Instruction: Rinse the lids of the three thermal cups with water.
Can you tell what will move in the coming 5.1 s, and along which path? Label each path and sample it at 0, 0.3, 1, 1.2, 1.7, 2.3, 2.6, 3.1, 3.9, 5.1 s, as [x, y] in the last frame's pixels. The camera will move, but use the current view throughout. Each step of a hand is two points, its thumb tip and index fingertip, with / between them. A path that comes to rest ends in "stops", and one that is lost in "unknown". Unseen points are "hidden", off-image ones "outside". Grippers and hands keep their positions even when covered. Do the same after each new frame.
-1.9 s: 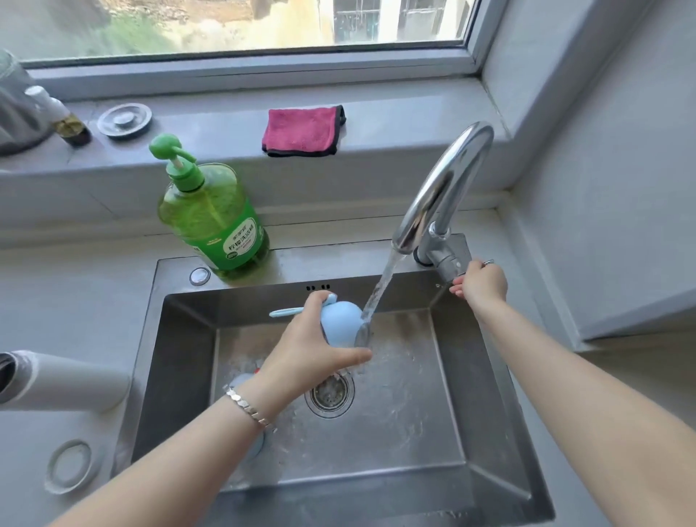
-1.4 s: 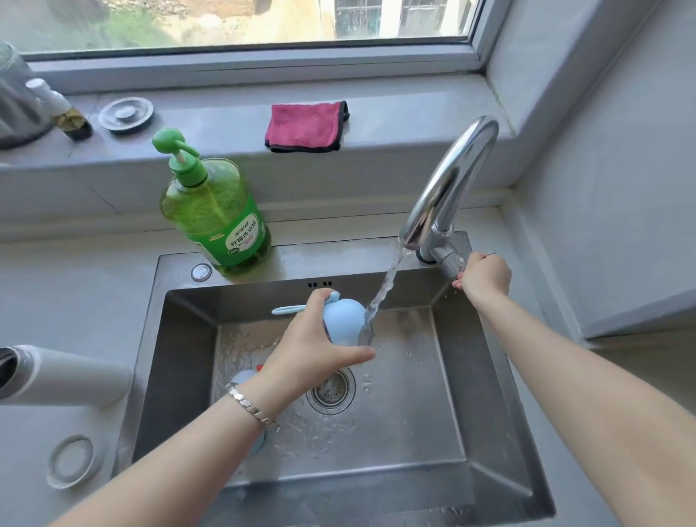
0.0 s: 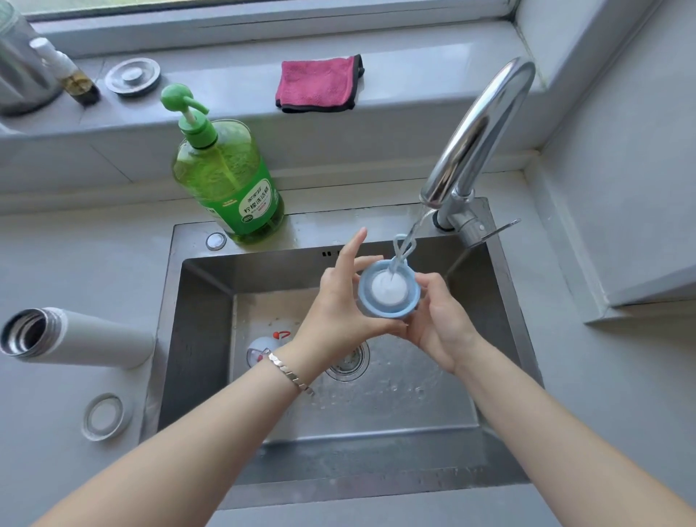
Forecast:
light blue domed lid with loop: [389, 289] [404, 294] [397, 282] [396, 285] [388, 295] [379, 302] [358, 357] [169, 409] [32, 442] [46, 435]
light blue patterned thermal cup: [270, 402] [270, 402] [270, 402] [270, 402] [270, 402] [270, 402] [270, 402] [270, 402] [270, 402] [385, 332]
left hand: [409, 323]/[371, 225] [417, 331]/[391, 253] [374, 254]/[383, 284] [362, 263]/[377, 279] [402, 330]/[388, 269] [341, 348]/[325, 285] [324, 388]/[303, 332] [191, 424]/[156, 389] [36, 460]/[34, 415] [367, 376]/[359, 308]
right hand: [405, 274]/[372, 277] [422, 281]/[388, 277] [390, 295]/[395, 285] [393, 291]/[380, 278] [399, 334]/[433, 266] [363, 338]/[377, 284] [345, 350]/[349, 357] [188, 412]/[194, 436] [241, 415]/[238, 409] [389, 338]/[398, 305]

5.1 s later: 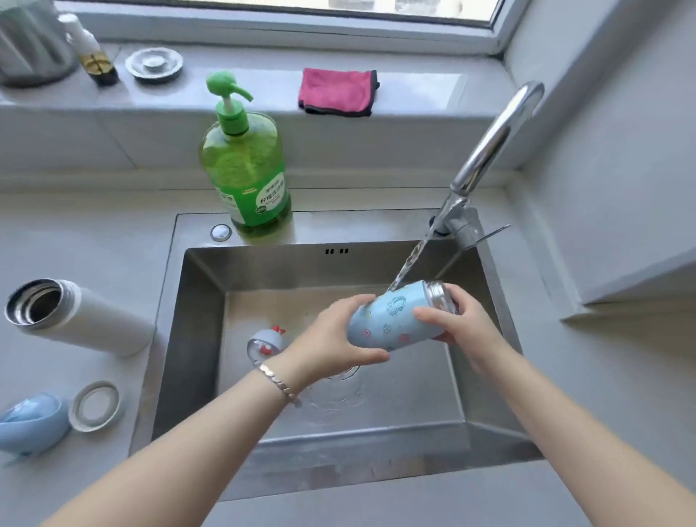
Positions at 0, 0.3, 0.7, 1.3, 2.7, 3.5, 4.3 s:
light blue patterned thermal cup: [400, 316] [405, 299] [397, 270] [384, 275] [359, 286] [413, 299] [393, 311]
left hand: [388, 353]/[378, 293] [442, 316]/[421, 280] [421, 301]/[389, 281] [385, 232]/[392, 264] [325, 249]/[349, 272] [373, 248]/[378, 246] [341, 321]/[345, 301]
right hand: [413, 316]/[415, 291] [439, 286]/[427, 261] [409, 239]/[417, 227] [380, 276]/[396, 243] [407, 263]/[413, 254] [410, 325]/[430, 277] [385, 327]/[399, 276]

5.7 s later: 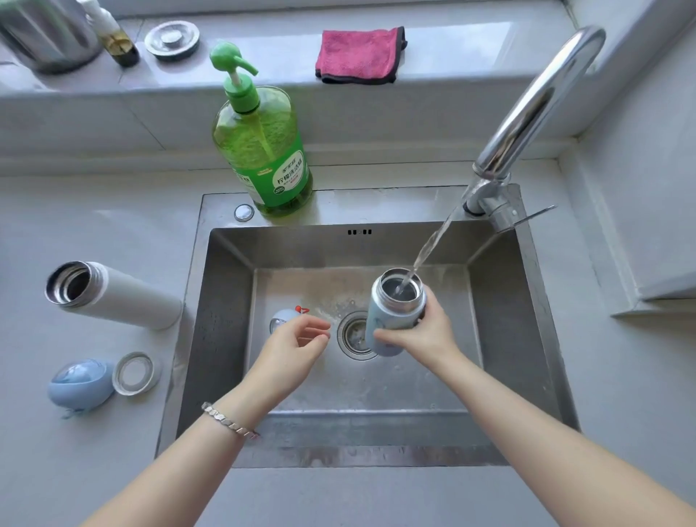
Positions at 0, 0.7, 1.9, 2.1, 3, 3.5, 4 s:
light blue patterned thermal cup: [393, 313] [398, 307] [394, 288] [392, 290] [399, 347] [390, 284] [413, 319]
left hand: [324, 334]/[333, 327] [319, 327]/[329, 321] [427, 306]/[419, 258] [425, 309]/[415, 261] [322, 332]/[327, 323] [309, 331]/[313, 324] [324, 324]/[333, 316]
right hand: [375, 337]/[395, 288] [377, 332]/[394, 277] [545, 214]/[526, 222] [545, 219]/[523, 225] [386, 321]/[381, 338] [395, 252]/[372, 281] [392, 337]/[420, 286]

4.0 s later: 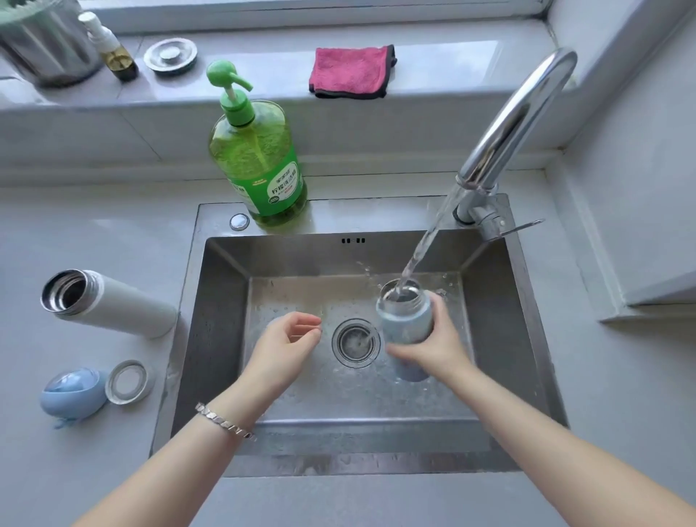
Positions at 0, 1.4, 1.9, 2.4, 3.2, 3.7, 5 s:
light blue patterned thermal cup: [406, 326] [431, 412] [146, 405] [85, 428] [79, 435] stops
white domed lid with red loop: [282, 329] [282, 329] [282, 329] [282, 329] [292, 333] [345, 320] [420, 276]
small white patterned thermal cup: hidden [292, 348] [292, 348] [292, 348] [286, 346] [323, 341] [305, 315]
left hand: [317, 331]/[325, 322] [222, 408]/[225, 403] [102, 454]/[66, 456] [62, 474]/[27, 454] [247, 375]/[247, 357] [325, 358]/[324, 316] [328, 343]/[310, 296]
right hand: [384, 343]/[411, 293] [370, 438]/[409, 419] [88, 484]/[93, 393] [228, 410]/[223, 374] [283, 352]/[288, 319] [321, 346]/[339, 305] [426, 256]/[409, 262]

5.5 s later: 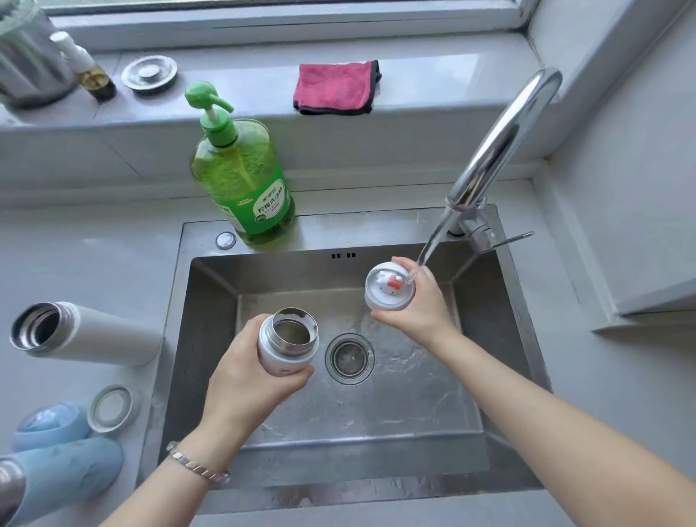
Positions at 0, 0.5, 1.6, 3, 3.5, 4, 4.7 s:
white domed lid with red loop: [389, 286] [412, 310] [320, 382] [124, 413] stops
small white patterned thermal cup: [288, 342] [299, 342] [142, 477] [329, 349] [416, 279] [398, 269] [456, 266]
left hand: [313, 374]/[290, 326] [321, 373]/[300, 324] [217, 472]/[174, 434] [364, 344]/[323, 293] [378, 248]/[394, 262] [363, 238]/[374, 251] [467, 254]/[449, 233]
right hand: [373, 311]/[389, 261] [418, 294]/[396, 301] [312, 414]/[311, 360] [336, 389]/[350, 330] [418, 316]/[409, 260] [403, 247]/[401, 258] [412, 305]/[442, 247]

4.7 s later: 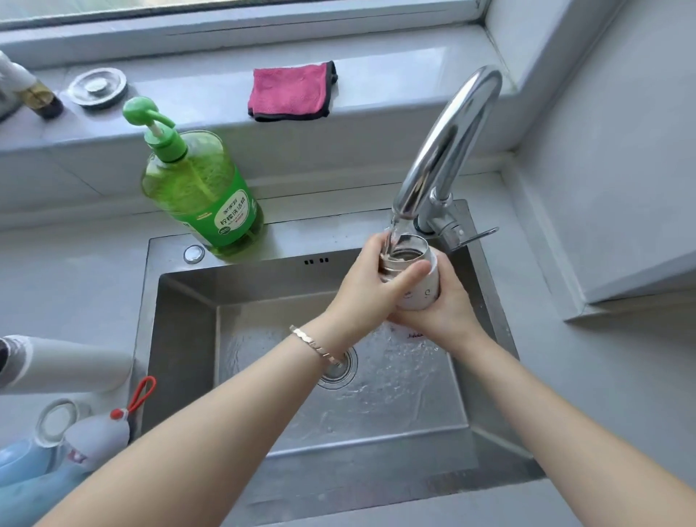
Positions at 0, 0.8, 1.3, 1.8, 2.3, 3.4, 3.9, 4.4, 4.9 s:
small white patterned thermal cup: [410, 274] [383, 308] [384, 297] [432, 370] [409, 345] [379, 299] [362, 327] [309, 335] [182, 419]
left hand: [425, 258]/[408, 238] [276, 335]/[291, 328] [277, 367]/[287, 363] [287, 380]/[297, 378] [285, 381]/[296, 378] [349, 361]/[334, 299] [381, 354]/[364, 297] [307, 367]/[307, 301] [197, 426]/[214, 370]
right hand: [376, 313]/[404, 251] [361, 345]/[379, 286] [362, 328]/[382, 275] [402, 388]/[416, 358] [392, 369]/[397, 329] [354, 330]/[376, 276] [456, 250]/[484, 245] [455, 268]/[468, 227] [389, 379]/[373, 354]

